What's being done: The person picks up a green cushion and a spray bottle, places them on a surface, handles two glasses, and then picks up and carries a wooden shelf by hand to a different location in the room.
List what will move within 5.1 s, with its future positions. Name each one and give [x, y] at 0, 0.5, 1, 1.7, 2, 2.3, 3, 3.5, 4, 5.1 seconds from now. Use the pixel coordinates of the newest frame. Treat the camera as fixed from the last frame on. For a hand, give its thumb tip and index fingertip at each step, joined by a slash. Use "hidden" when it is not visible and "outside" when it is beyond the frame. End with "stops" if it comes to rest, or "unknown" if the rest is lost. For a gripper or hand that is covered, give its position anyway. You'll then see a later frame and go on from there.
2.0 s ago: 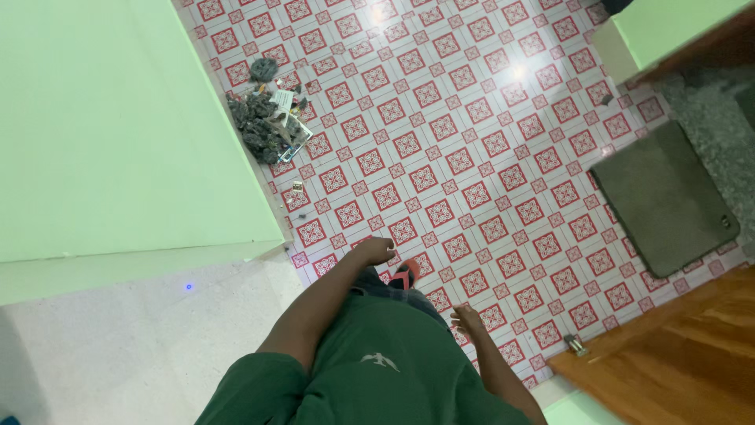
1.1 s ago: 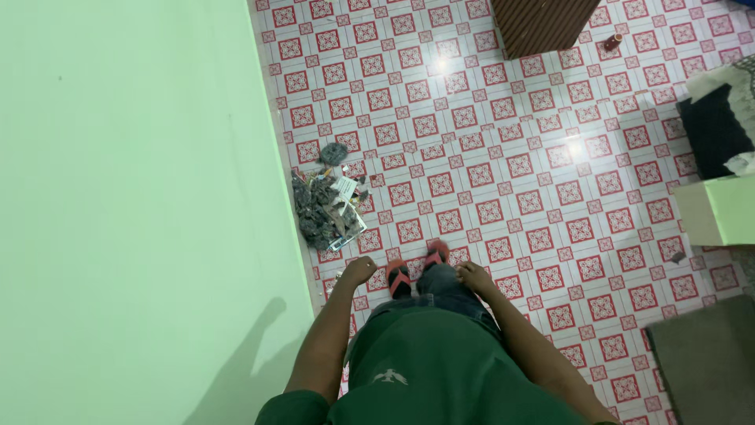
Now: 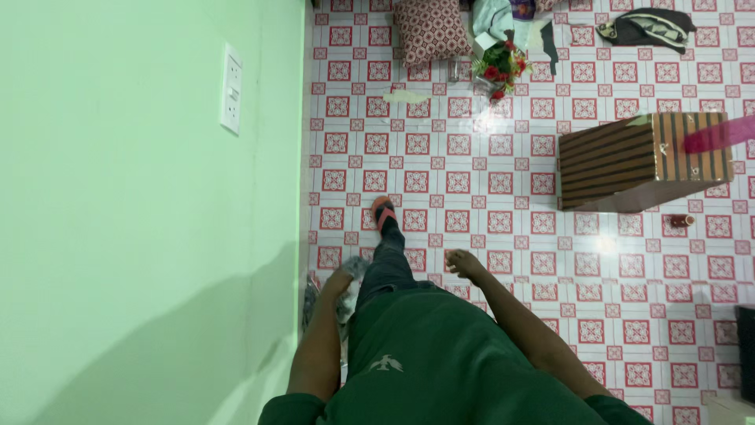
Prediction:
dark green quilted cushion: hidden hidden hidden hidden outside outside outside outside outside [557, 34]
clear spray bottle with blue trigger: hidden hidden hidden hidden hidden hidden outside outside outside [527, 125]
left hand: [363, 277]/[357, 279] [345, 168]/[344, 173] [346, 107]/[343, 114] [343, 0]/[340, 12] outside outside outside outside outside [535, 30]/[535, 42]
right hand: [444, 255]/[444, 257] [437, 167]/[434, 161] [432, 84]/[431, 93] outside/[417, 9] outside outside outside outside outside [517, 97]/[516, 123]

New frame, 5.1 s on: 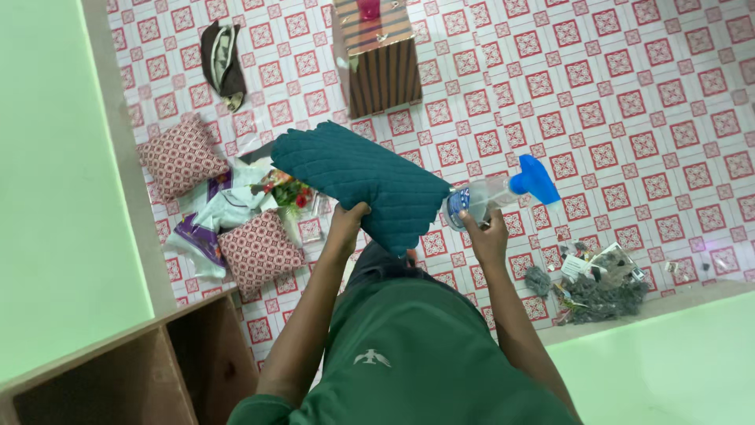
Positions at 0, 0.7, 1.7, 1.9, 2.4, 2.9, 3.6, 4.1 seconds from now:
dark green quilted cushion: [360, 183] [455, 77] outside outside outside outside stops
clear spray bottle with blue trigger: [490, 197] [567, 22] outside outside outside outside outside outside
left hand: [367, 207]/[369, 201] [448, 62]/[452, 63] outside outside outside outside outside outside
right hand: [461, 214]/[476, 204] [532, 52]/[551, 48] outside outside outside outside outside outside

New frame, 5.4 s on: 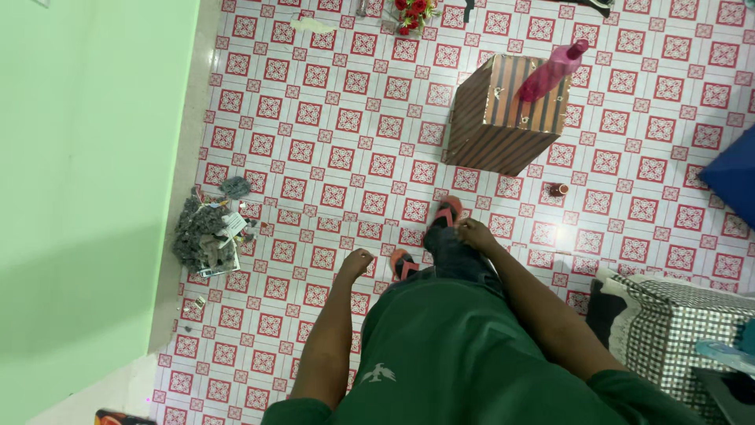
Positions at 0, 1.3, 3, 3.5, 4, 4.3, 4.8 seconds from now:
red artificial flowers in white pot: [412, 12] [412, 12] [412, 12] [412, 12] outside [472, 13] outside
left hand: [377, 252]/[376, 254] outside outside outside outside outside [367, 14]/[358, 0]
right hand: [452, 222]/[450, 224] outside outside outside [431, 19]/[447, 3] [454, 39]/[466, 28] [388, 36]/[395, 22]

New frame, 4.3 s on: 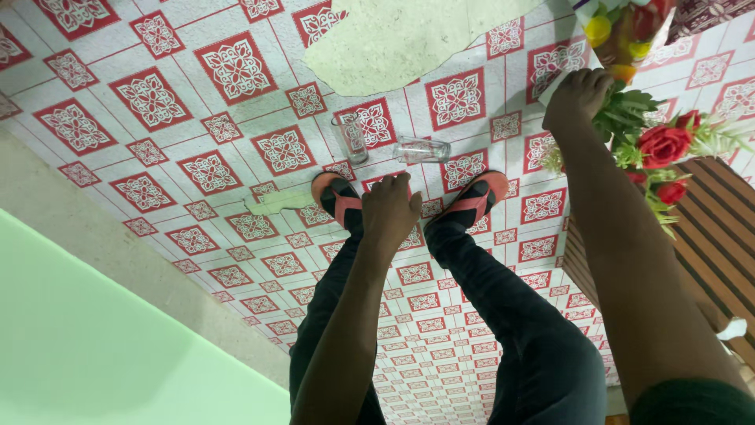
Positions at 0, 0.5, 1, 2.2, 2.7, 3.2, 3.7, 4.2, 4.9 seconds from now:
red artificial flowers in white pot: [631, 136] [607, 129] stops
clear drinking glass: [353, 138] [352, 133] [379, 146] outside outside outside outside outside hidden
clear drinking glass: [422, 150] [415, 146] [442, 166] outside [743, 419] [746, 410] [746, 410] [746, 410] hidden
left hand: [418, 195]/[406, 177] [372, 154]/[338, 130] [392, 159]/[362, 126] [743, 422]/outside [736, 399]/outside [614, 388]/[656, 353] [446, 419]/[431, 382] outside/[275, 418] unknown
right hand: [557, 109]/[582, 68] [428, 168]/[425, 128] [430, 183]/[457, 140] [710, 419]/outside [715, 398]/[748, 416] [618, 420]/[633, 412] outside outside unknown

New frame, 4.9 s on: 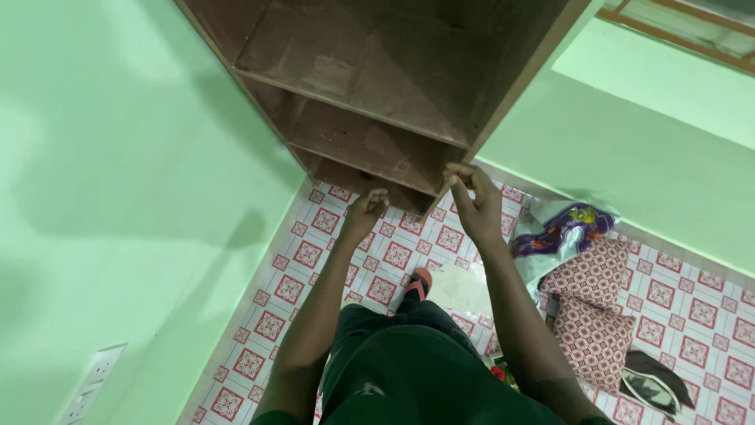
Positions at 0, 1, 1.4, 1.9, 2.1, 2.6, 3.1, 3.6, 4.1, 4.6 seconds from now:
brown wooden shelf unit: [383, 89] outside outside outside [360, 41] [364, 34] [349, 42] [295, 23] [258, 36] [186, 52]
left hand: [385, 205]/[384, 195] outside outside [119, 60]/[118, 68] [183, 161]/[159, 167] [174, 149]/[25, 86] [167, 152]/[39, 84] [166, 141]/[51, 71] [178, 138]/[63, 73] [94, 152]/[55, 57]
right hand: [452, 181]/[451, 171] outside outside outside outside outside outside outside [59, 131]/[57, 45] [50, 110]/[89, 62]

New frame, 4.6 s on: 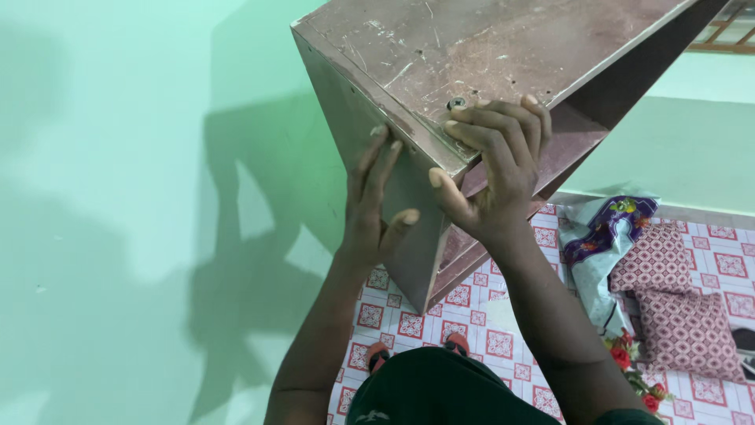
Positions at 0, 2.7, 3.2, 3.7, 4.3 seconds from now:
brown wooden shelf unit: [472, 118] [579, 240] [655, 253] [665, 284] [591, 274]
right hand: [430, 168]/[453, 130] outside outside outside [753, 174]/[671, 152]

